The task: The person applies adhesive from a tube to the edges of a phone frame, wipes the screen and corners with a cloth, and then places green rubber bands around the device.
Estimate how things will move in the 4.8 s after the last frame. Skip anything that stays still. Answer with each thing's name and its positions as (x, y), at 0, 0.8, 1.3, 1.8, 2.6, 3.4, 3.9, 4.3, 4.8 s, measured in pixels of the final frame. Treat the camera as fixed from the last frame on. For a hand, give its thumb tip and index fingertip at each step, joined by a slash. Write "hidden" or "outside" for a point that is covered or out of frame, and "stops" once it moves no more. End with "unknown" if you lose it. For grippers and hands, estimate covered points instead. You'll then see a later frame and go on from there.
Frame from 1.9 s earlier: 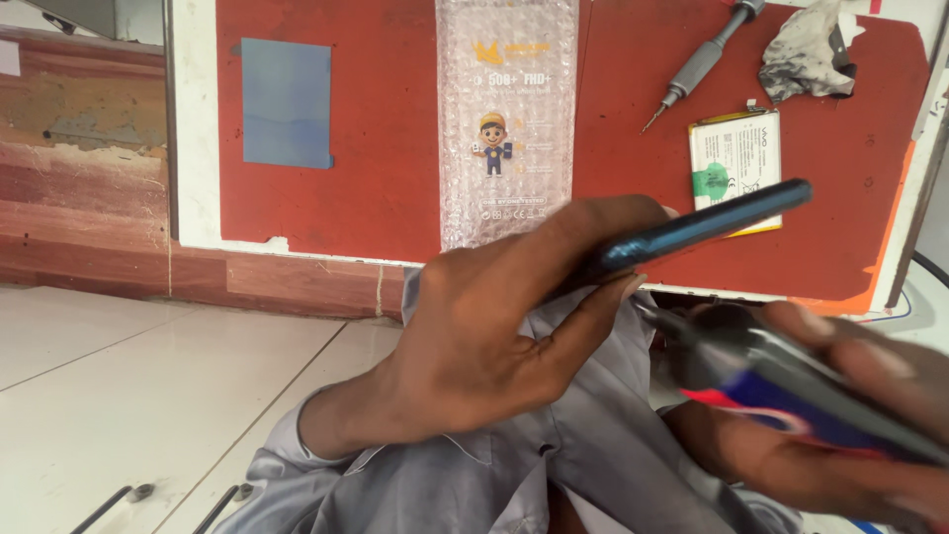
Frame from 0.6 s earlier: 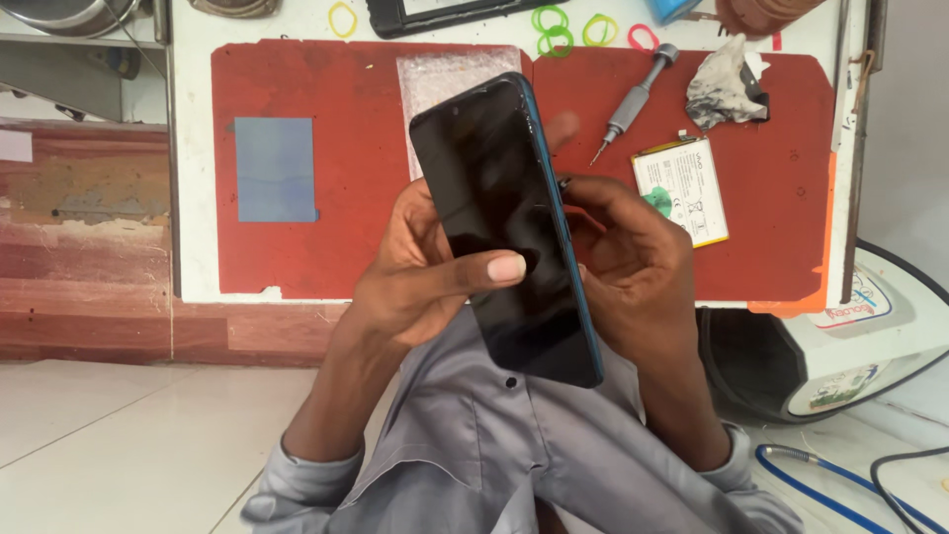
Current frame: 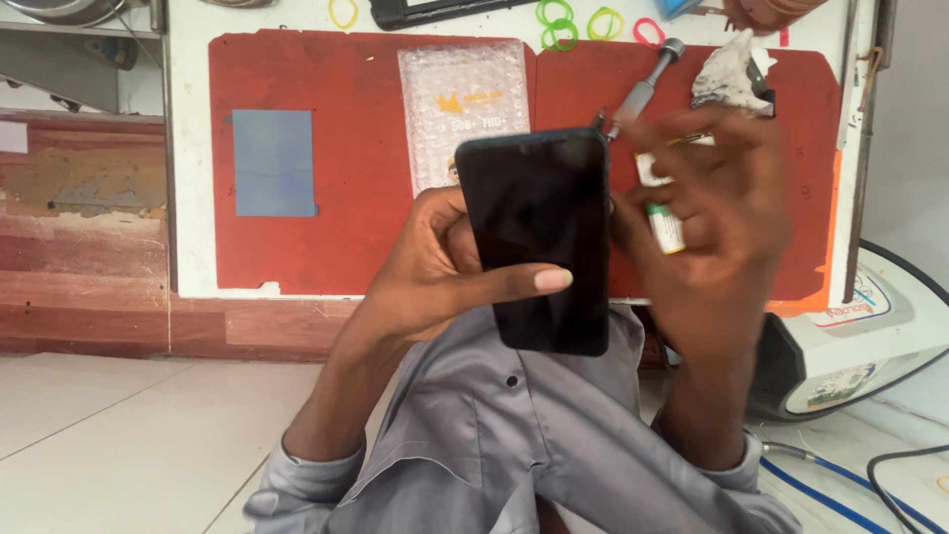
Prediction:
blue smartphone with black screen: (538, 240) (562, 288) (554, 294) (546, 290) (536, 279) (551, 296) (547, 303) stops
red and blue adhesive tube: hidden hidden hidden hidden (620, 169) (624, 223) (621, 230) stops
stained crumpled cloth: (727, 77) (656, 150) (648, 188) (769, 98) (679, 85) stops
black adhesive tube cap: (765, 101) (765, 101) (765, 101) (773, 103) (782, 105) (701, 165) (701, 173) stops
left hand: (550, 282)/(554, 225) (553, 329)/(574, 256) (543, 342)/(558, 286) (531, 340)/(547, 287) (528, 323)/(548, 262) (534, 348)/(549, 290) (524, 353)/(535, 302) stops
right hand: (621, 199)/(656, 142) (690, 134)/(689, 110) (659, 168)/(669, 170) (822, 76)/(827, 55) (759, 126)/(796, 87) (724, 160)/(718, 128) (728, 170)/(718, 141) (729, 169)/(721, 144) (724, 184)/(734, 144)

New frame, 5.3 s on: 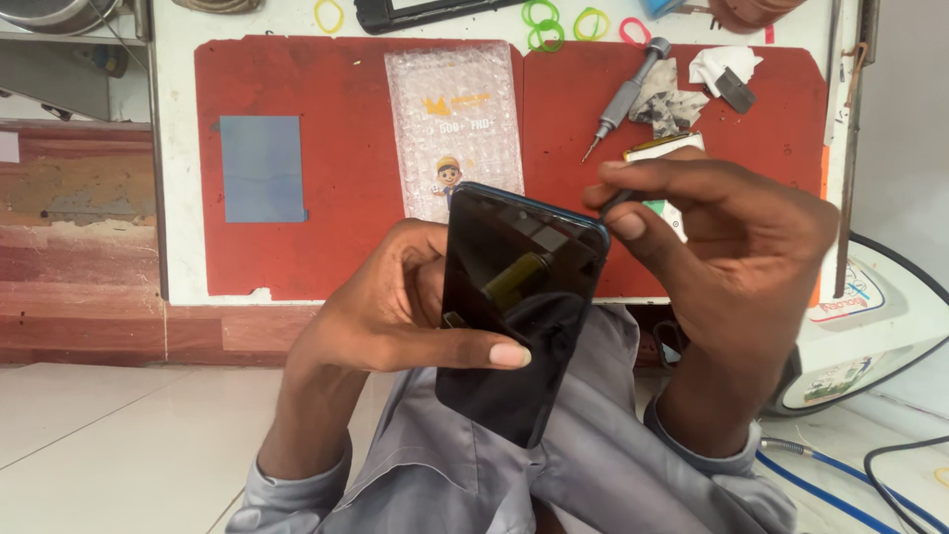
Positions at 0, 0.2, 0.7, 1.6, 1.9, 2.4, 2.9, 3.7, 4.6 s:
blue smartphone with black screen: (517, 309) (486, 287) (330, 163) (478, 196) stops
red and blue adhesive tube: (491, 163) (451, 133) (356, 65) (356, 134) stops
black adhesive tube cap: (620, 200) (576, 161) (333, 0) (343, 21) stops
brownish plastic bottle: (753, 12) (753, 12) (748, 4) (753, 93) (774, 80) (777, 69) (775, 64) (785, 65) (767, 72)
left hand: (508, 354)/(522, 296) (482, 333)/(495, 267) (363, 193)/(336, 137) (496, 223)/(484, 158) (502, 225)/(490, 166) (500, 225)/(490, 159) stops
right hand: (611, 208)/(624, 158) (624, 212)/(637, 139) (858, 18)/(876, 5) (760, 70)/(791, 64) (746, 91)/(777, 72) (763, 76)/(811, 66) (747, 86)/(811, 54) (773, 85)/(827, 52) (778, 73)/(823, 60)

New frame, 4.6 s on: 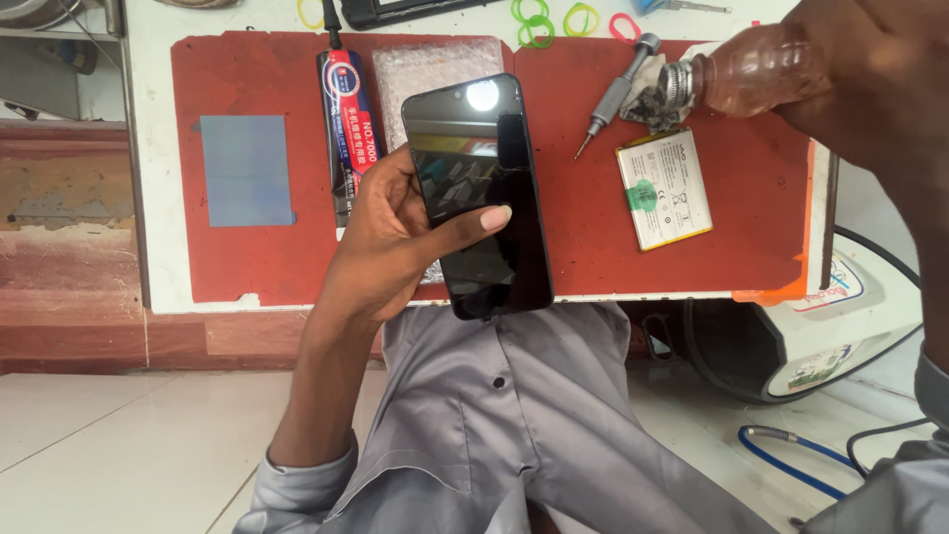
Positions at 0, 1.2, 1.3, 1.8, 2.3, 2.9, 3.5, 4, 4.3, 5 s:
blue smartphone with black screen: (477, 196) (481, 182) (481, 182) (484, 178) (485, 197) (539, 266) (545, 272) (565, 271) (573, 265) (553, 274)
stained crumpled cloth: (647, 96) (647, 96) (647, 96) (647, 96) (698, 106) (582, 154) (572, 183) (523, 223) (682, 152) (535, 164)
brownish plastic bottle: (756, 71) (803, 2) (789, 6) (782, 9) (766, 16) stops
left hand: (498, 219)/(484, 156) (485, 195)/(478, 145) (488, 196)/(481, 147) (489, 191)/(482, 139) (499, 206)/(489, 155) (559, 280)/(555, 221) (562, 291)/(550, 248) (590, 289)/(562, 266) (588, 293)/(573, 254) (573, 275)/(557, 241)
right hand: (764, 73)/(808, 60) outside outside (714, 101)/(710, 75) (716, 87)/(748, 48) (625, 169)/(619, 144) (588, 197)/(587, 171) (568, 197)/(557, 178) (639, 162)/(662, 114) (544, 193)/(525, 172)

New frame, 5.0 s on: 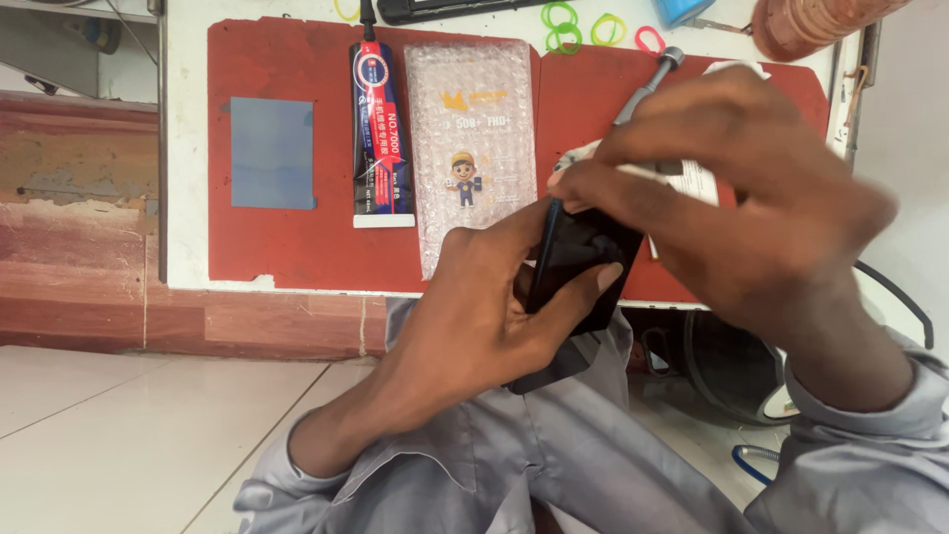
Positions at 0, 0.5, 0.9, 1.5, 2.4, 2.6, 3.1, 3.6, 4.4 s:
blue smartphone with black screen: (583, 274) (593, 236) (561, 181) (606, 223) (573, 140) (576, 154) (561, 145) (584, 171) (546, 151)
stained crumpled cloth: (578, 163) (579, 247) (671, 307) (707, 215) (616, 295) (634, 310) (636, 310) (671, 218) (641, 288)
left hand: (605, 276)/(588, 242) (576, 281)/(579, 236) (585, 196)/(563, 159) (578, 278)/(576, 218) (566, 230)/(542, 150) (579, 243)/(539, 156) (578, 239)/(524, 148) (590, 275)/(565, 180) (583, 252)/(542, 164)
right hand: (585, 193)/(572, 170) (609, 280)/(587, 257) (682, 282)/(687, 283) (720, 201)/(728, 186) (618, 297)/(642, 267) (626, 308)/(651, 274) (616, 306)/(634, 283) (649, 212)/(680, 199) (624, 266)/(647, 252)

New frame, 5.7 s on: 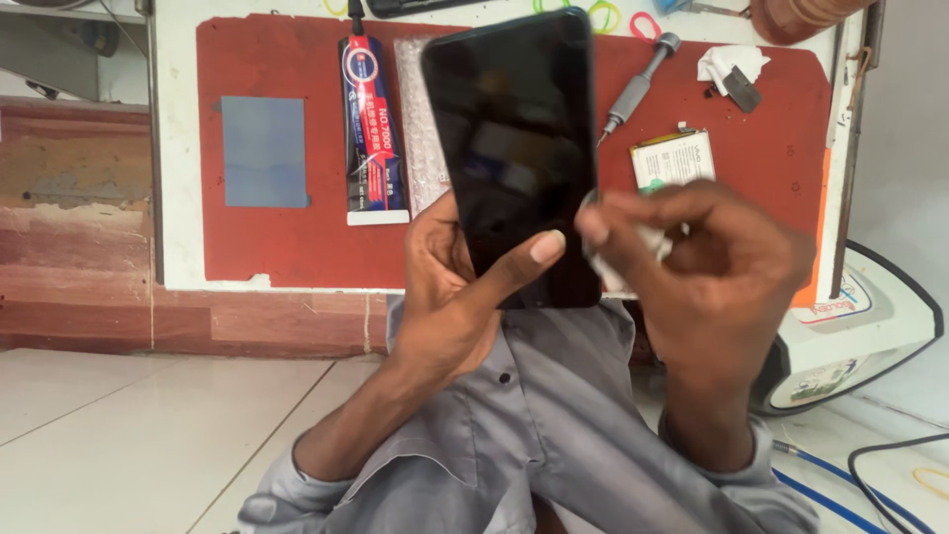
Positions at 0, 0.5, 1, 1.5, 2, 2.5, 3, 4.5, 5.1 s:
blue smartphone with black screen: (516, 156) (560, 184) (559, 196) (545, 198) (563, 201) (605, 235) (606, 235) (574, 210) (590, 225)
stained crumpled cloth: (615, 249) (652, 227) (629, 278) (698, 205) (624, 266) (685, 244) (686, 213) (674, 264) (710, 235)
left hand: (548, 245)/(533, 187) (574, 269)/(571, 211) (568, 273)/(569, 211) (553, 280)/(557, 214) (574, 279)/(573, 221) (592, 321)/(600, 246) (594, 316)/(601, 255) (572, 295)/(574, 235) (583, 307)/(583, 256)
right hand: (602, 219)/(621, 207) (633, 162)/(658, 157) (621, 237)/(647, 239) (717, 158)/(727, 164) (631, 233)/(653, 224) (685, 209)/(715, 211) (691, 207)/(725, 212) (638, 241)/(673, 236) (662, 192)/(703, 185)

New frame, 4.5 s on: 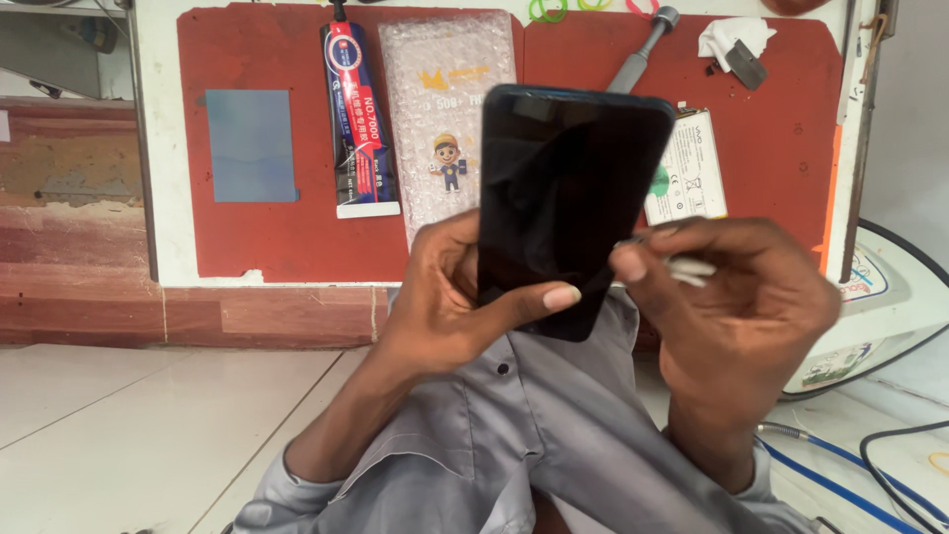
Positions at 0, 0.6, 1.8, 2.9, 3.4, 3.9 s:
blue smartphone with black screen: (566, 208) (584, 222) (579, 272) (500, 203) (543, 230) (609, 265)
stained crumpled cloth: (670, 264) (707, 233) (682, 249) (628, 350) (614, 284) (706, 283)
left hand: (564, 296)/(567, 234) (577, 307)/(578, 254) (595, 310)/(597, 252) (517, 219)/(502, 164) (563, 274)/(556, 218) (536, 296)/(580, 245)
right hand: (632, 240)/(669, 234) (657, 188)/(700, 180) (683, 241)/(713, 235) (622, 329)/(637, 303) (619, 267)/(650, 250) (736, 264)/(780, 260)

